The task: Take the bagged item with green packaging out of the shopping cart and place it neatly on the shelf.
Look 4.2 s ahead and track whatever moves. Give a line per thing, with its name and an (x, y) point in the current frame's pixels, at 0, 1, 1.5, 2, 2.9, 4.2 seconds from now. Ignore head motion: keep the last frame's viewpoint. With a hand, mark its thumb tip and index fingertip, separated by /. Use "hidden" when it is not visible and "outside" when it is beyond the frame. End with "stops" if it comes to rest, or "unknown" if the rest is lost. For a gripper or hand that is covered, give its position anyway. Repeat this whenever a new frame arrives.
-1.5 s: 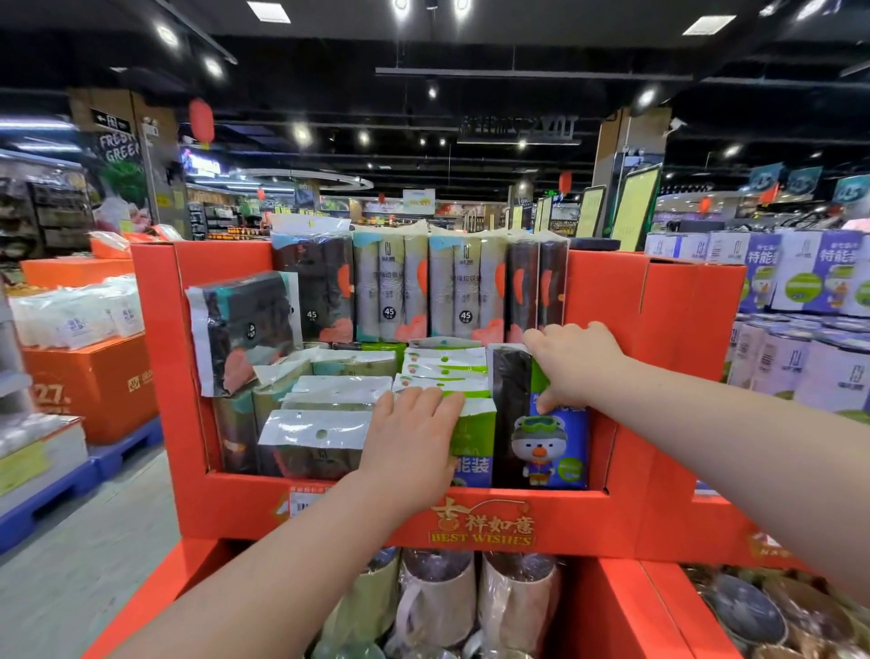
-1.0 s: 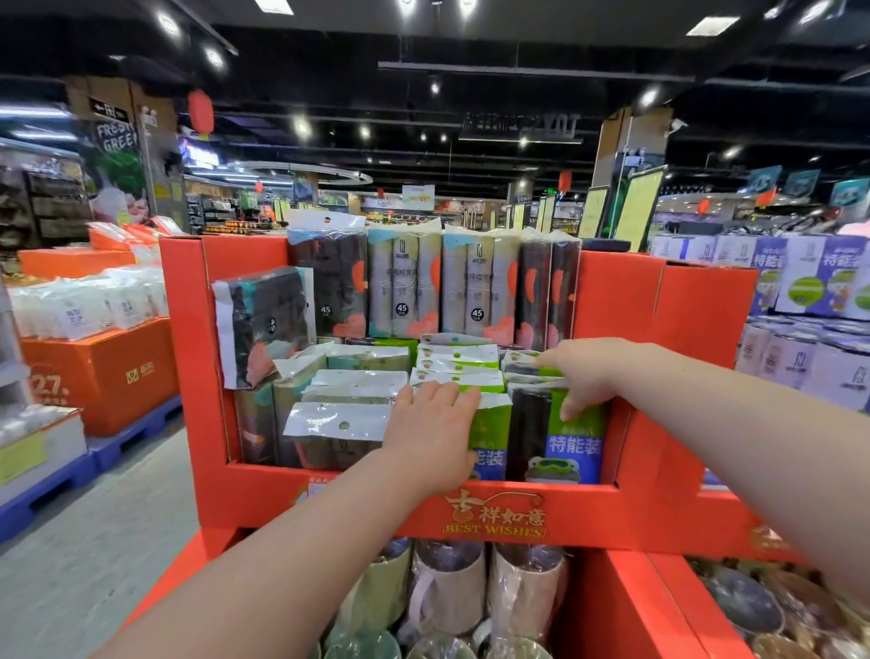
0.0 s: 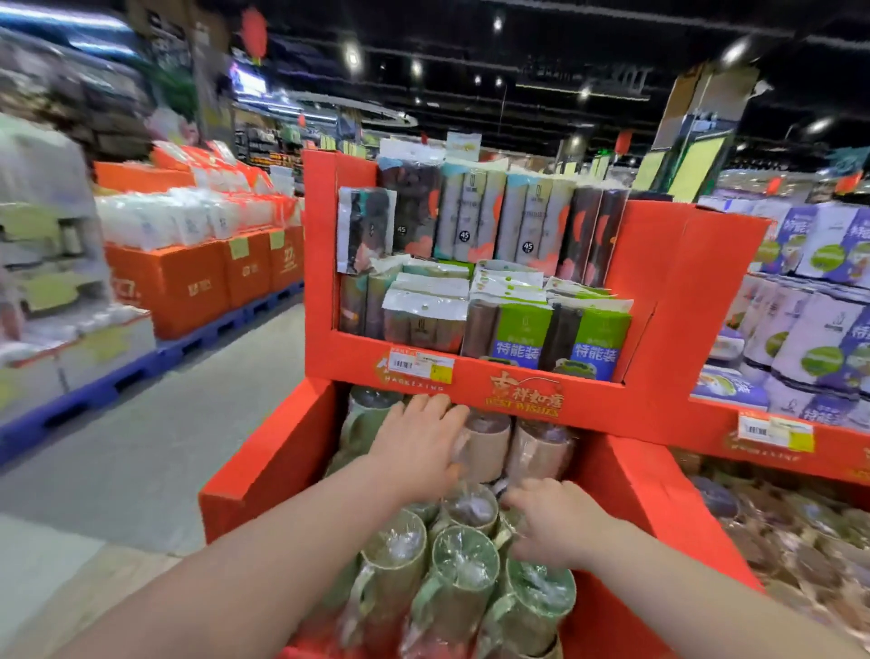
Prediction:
left hand: (463, 459)/(465, 403) outside unknown
right hand: (509, 539)/(502, 499) outside unknown

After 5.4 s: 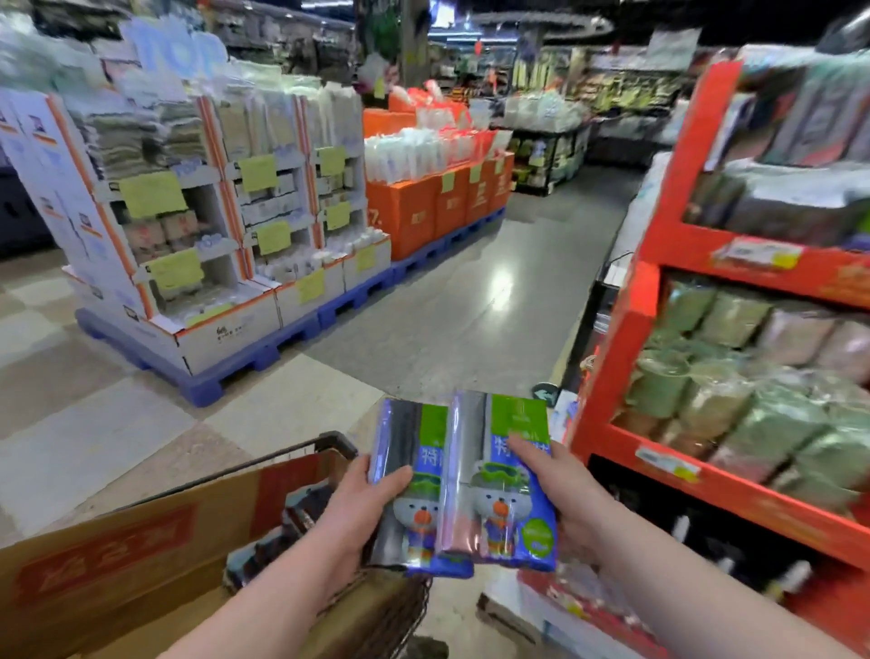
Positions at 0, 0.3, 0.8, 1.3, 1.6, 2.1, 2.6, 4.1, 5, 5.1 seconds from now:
green and blue pack of silver trash bags: (499, 480) (766, 500) outside outside outside outside outside stops
green and blue trash bag pack: (415, 485) (664, 479) outside outside outside (846, 222) (856, 217) (823, 202) (817, 171) (817, 171)
left hand: (410, 474)/(404, 462) (630, 463)/(617, 449) outside (858, 302)/(854, 301) (832, 251)/(837, 244) (802, 225)/(806, 224) (813, 218)/(808, 217) (780, 202)/(783, 203) (784, 185)/(783, 167) (781, 185)/(775, 171)
right hand: (501, 439)/(501, 447) (751, 459)/(744, 443) outside outside outside outside outside outside (844, 121)/(812, 161) (828, 160)/(825, 152)

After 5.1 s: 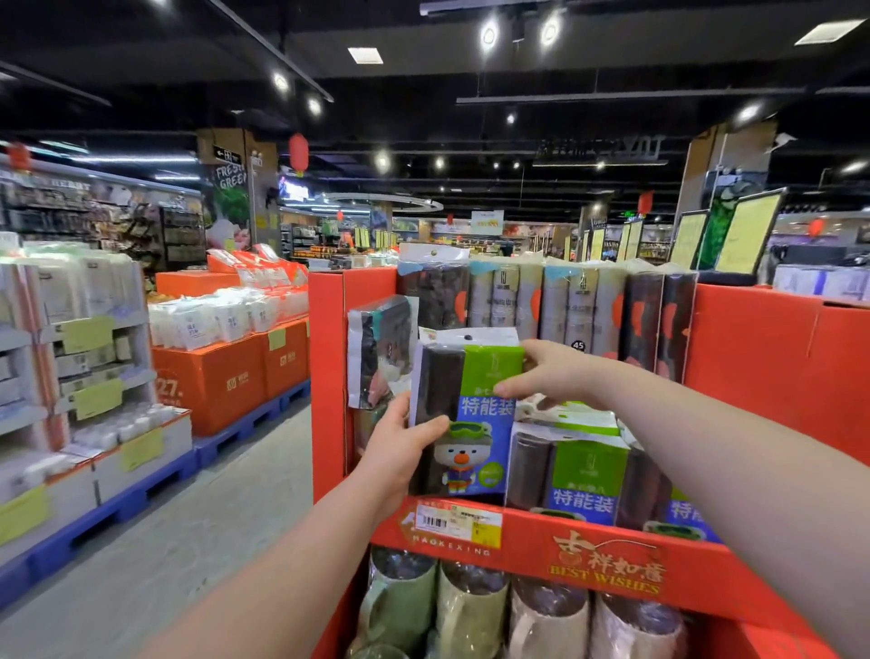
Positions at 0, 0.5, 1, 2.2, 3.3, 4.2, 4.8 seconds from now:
green and blue trash bag pack: (465, 416) (470, 421) (465, 437) (473, 442) (460, 430) stops
left hand: (447, 423)/(442, 399) (448, 415)/(430, 392) (445, 415)/(412, 342) (467, 492)/(477, 426) unknown
right hand: (488, 388)/(494, 369) (487, 399)/(509, 355) (512, 439)/(517, 384) (584, 505)/(566, 438) unknown

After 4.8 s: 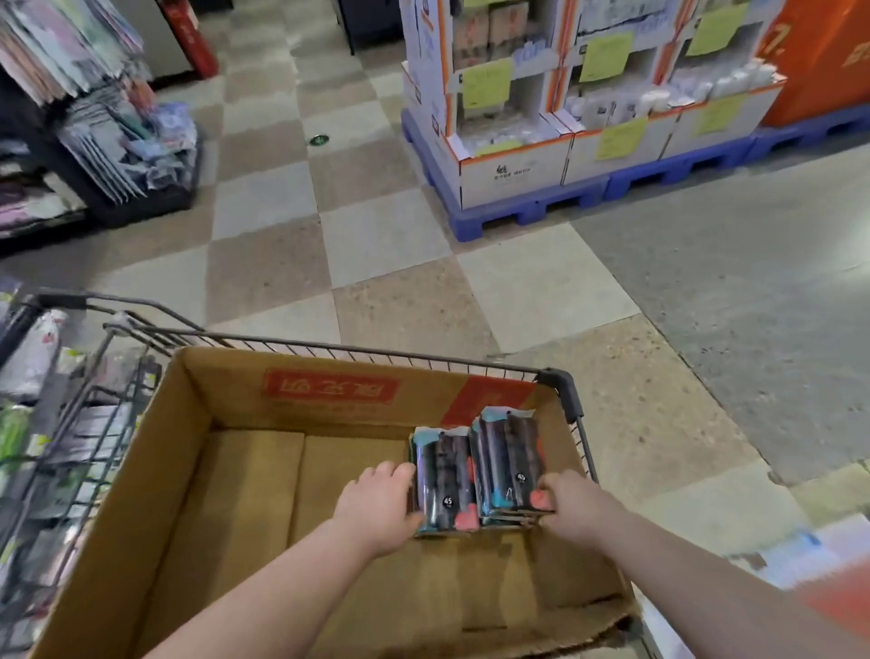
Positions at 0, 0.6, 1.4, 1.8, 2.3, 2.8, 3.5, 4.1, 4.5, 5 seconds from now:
black trash bag pack: (446, 478) (446, 472) (441, 494) (409, 503) (391, 491) (606, 614) hidden hidden hidden hidden
black trash bag pack: (514, 461) (512, 458) (495, 476) (486, 507) (542, 530) outside hidden hidden hidden hidden
left hand: (427, 505)/(415, 460) (439, 490)/(413, 467) (448, 496)/(433, 487) (409, 502)/(394, 495) (387, 491)/(372, 484) (600, 609)/(589, 587) unknown
right hand: (537, 516)/(535, 482) (507, 472)/(534, 447) (494, 500)/(510, 494) (491, 518)/(515, 496) (540, 545)/(560, 547) outside unknown

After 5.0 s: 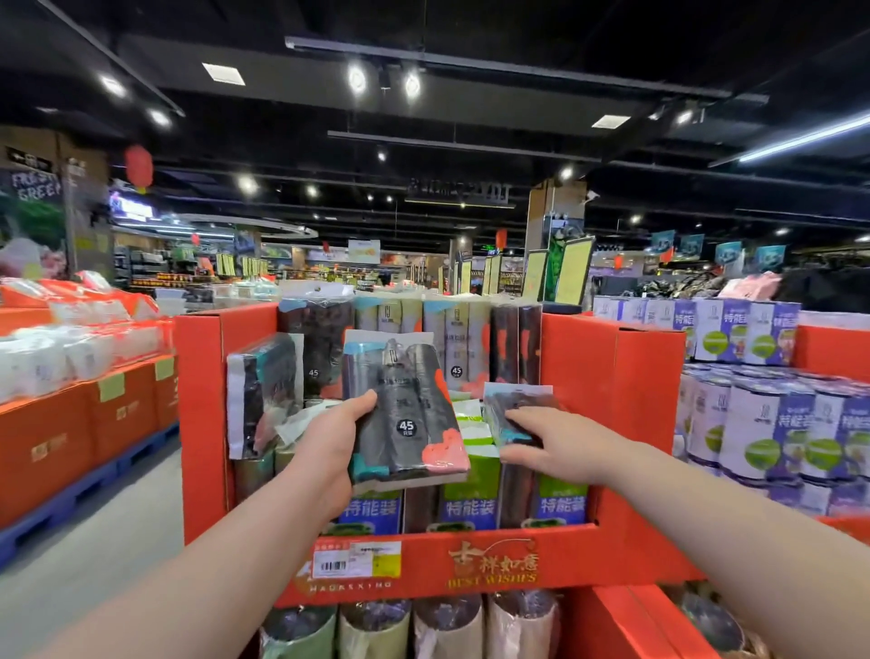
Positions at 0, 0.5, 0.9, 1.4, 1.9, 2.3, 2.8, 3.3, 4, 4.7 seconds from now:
black trash bag pack: (402, 410) (439, 402) (454, 408) stops
black trash bag pack: (522, 416) (522, 404) (541, 404) (527, 414) (527, 413) (541, 423) stops
left hand: (382, 396)/(391, 402) (420, 379)/(428, 395) (450, 379)/(425, 363) (471, 437)/(458, 393) (468, 449)/(457, 401) (464, 496)/(461, 433) (403, 630)/(382, 524) outside unknown
right hand: (499, 448)/(508, 434) (511, 436)/(498, 387) (487, 449)/(473, 404) (523, 456)/(503, 395) (503, 451)/(499, 403) (508, 497)/(501, 433) outside outside unknown

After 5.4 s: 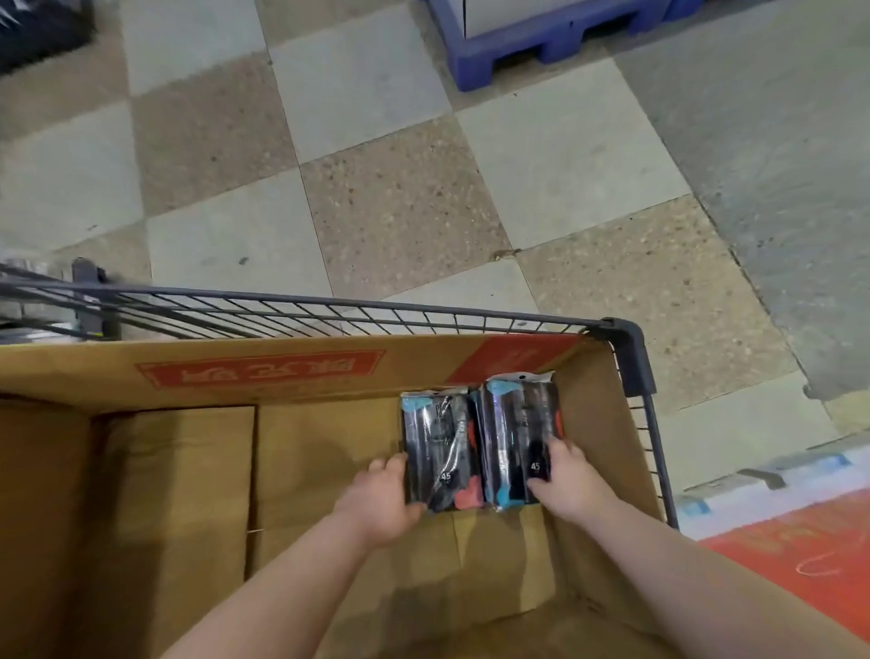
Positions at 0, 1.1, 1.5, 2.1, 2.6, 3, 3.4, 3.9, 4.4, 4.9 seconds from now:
black trash bag pack: (442, 450) (416, 482) (365, 539) outside hidden hidden hidden hidden hidden hidden
black trash bag pack: (523, 438) (519, 457) (543, 553) outside hidden hidden hidden hidden hidden hidden
left hand: (424, 500)/(401, 448) (413, 490)/(397, 482) (360, 550)/(340, 527) outside unknown
right hand: (527, 478)/(542, 438) (524, 483)/(543, 474) (566, 595)/(573, 585) unknown

